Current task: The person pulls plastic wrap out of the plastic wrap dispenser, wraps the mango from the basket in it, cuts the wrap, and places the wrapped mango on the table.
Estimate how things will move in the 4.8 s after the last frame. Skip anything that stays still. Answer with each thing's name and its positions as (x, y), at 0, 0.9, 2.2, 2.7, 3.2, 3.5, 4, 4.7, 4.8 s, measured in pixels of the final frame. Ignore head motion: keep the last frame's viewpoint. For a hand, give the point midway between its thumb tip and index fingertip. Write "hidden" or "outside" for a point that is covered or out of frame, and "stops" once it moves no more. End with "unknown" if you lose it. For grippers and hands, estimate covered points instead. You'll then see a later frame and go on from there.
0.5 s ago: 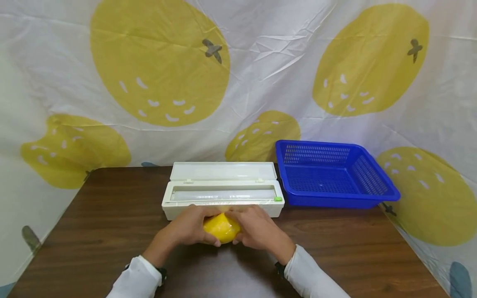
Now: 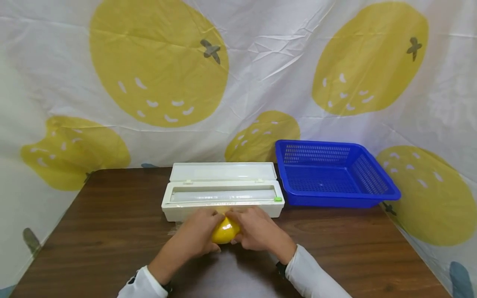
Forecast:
left hand: (220, 228) (219, 227) (220, 224) (221, 220) (221, 220) (219, 223) (218, 223) (214, 222) (214, 220)

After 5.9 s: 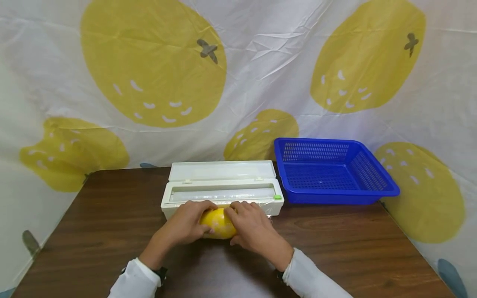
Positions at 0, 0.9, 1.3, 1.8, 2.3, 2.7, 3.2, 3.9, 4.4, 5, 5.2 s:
left hand: (215, 214) (216, 214) (217, 215) (216, 217) (216, 227) (215, 224) (215, 223) (216, 221) stops

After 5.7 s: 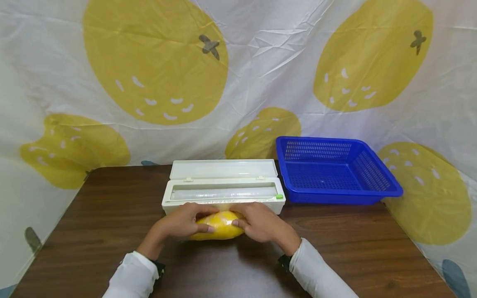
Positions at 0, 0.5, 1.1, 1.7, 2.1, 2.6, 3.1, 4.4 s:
clear plastic wrap sheet: (221, 223) (221, 227) (224, 228) (223, 228) (219, 229) (224, 234) stops
left hand: (217, 215) (218, 223) (211, 223) (211, 224) (208, 225) (226, 208) (269, 194) (269, 199)
right hand: (227, 211) (229, 218) (259, 192) (261, 194) (261, 198) (262, 199) (261, 193) (263, 195)

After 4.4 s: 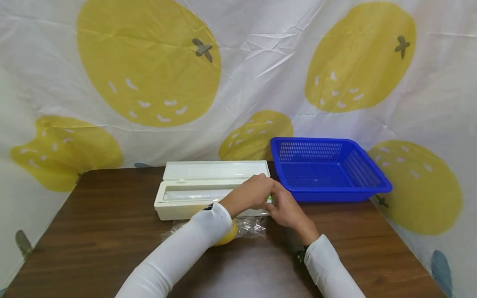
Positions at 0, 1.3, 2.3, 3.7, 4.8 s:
yellow mango: (217, 233) (217, 233) (217, 233) (208, 232) (231, 223)
clear plastic wrap sheet: (228, 228) (228, 228) (228, 228) (215, 230) (233, 224)
green slide cutter: (270, 199) hidden hidden (160, 202) (160, 202)
left hand: (264, 198) (242, 195) (161, 197) (201, 213) (228, 218)
right hand: (258, 194) (257, 196) (257, 189) (258, 195) (237, 205)

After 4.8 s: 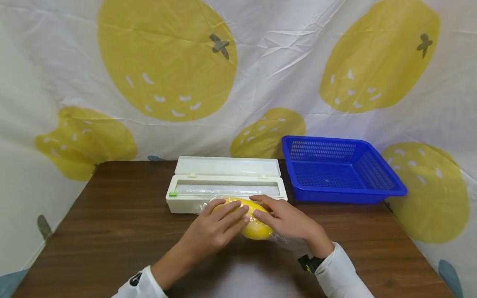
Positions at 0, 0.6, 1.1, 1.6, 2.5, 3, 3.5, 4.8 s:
yellow mango: (243, 219) (247, 205) (247, 206) (252, 215) (259, 210) (257, 210) (254, 212) (258, 204)
clear plastic wrap sheet: (247, 219) (251, 204) (251, 205) (254, 214) (257, 210) (256, 210) (250, 213) (258, 204)
left hand: (239, 214) (251, 204) (250, 205) (253, 213) (258, 205) (263, 203) (279, 205) (230, 179)
right hand: (247, 201) (247, 202) (249, 203) (247, 193) (263, 183) (263, 185) (271, 184) (271, 184)

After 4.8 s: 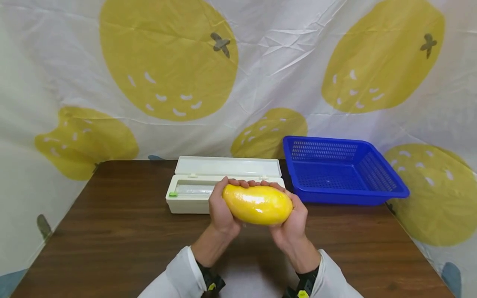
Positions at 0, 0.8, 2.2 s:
yellow mango: (258, 204) (272, 197) (244, 236)
clear plastic wrap sheet: (258, 204) (271, 197) (244, 236)
left hand: (230, 179) (247, 185) (224, 229)
right hand: (272, 183) (288, 175) (258, 229)

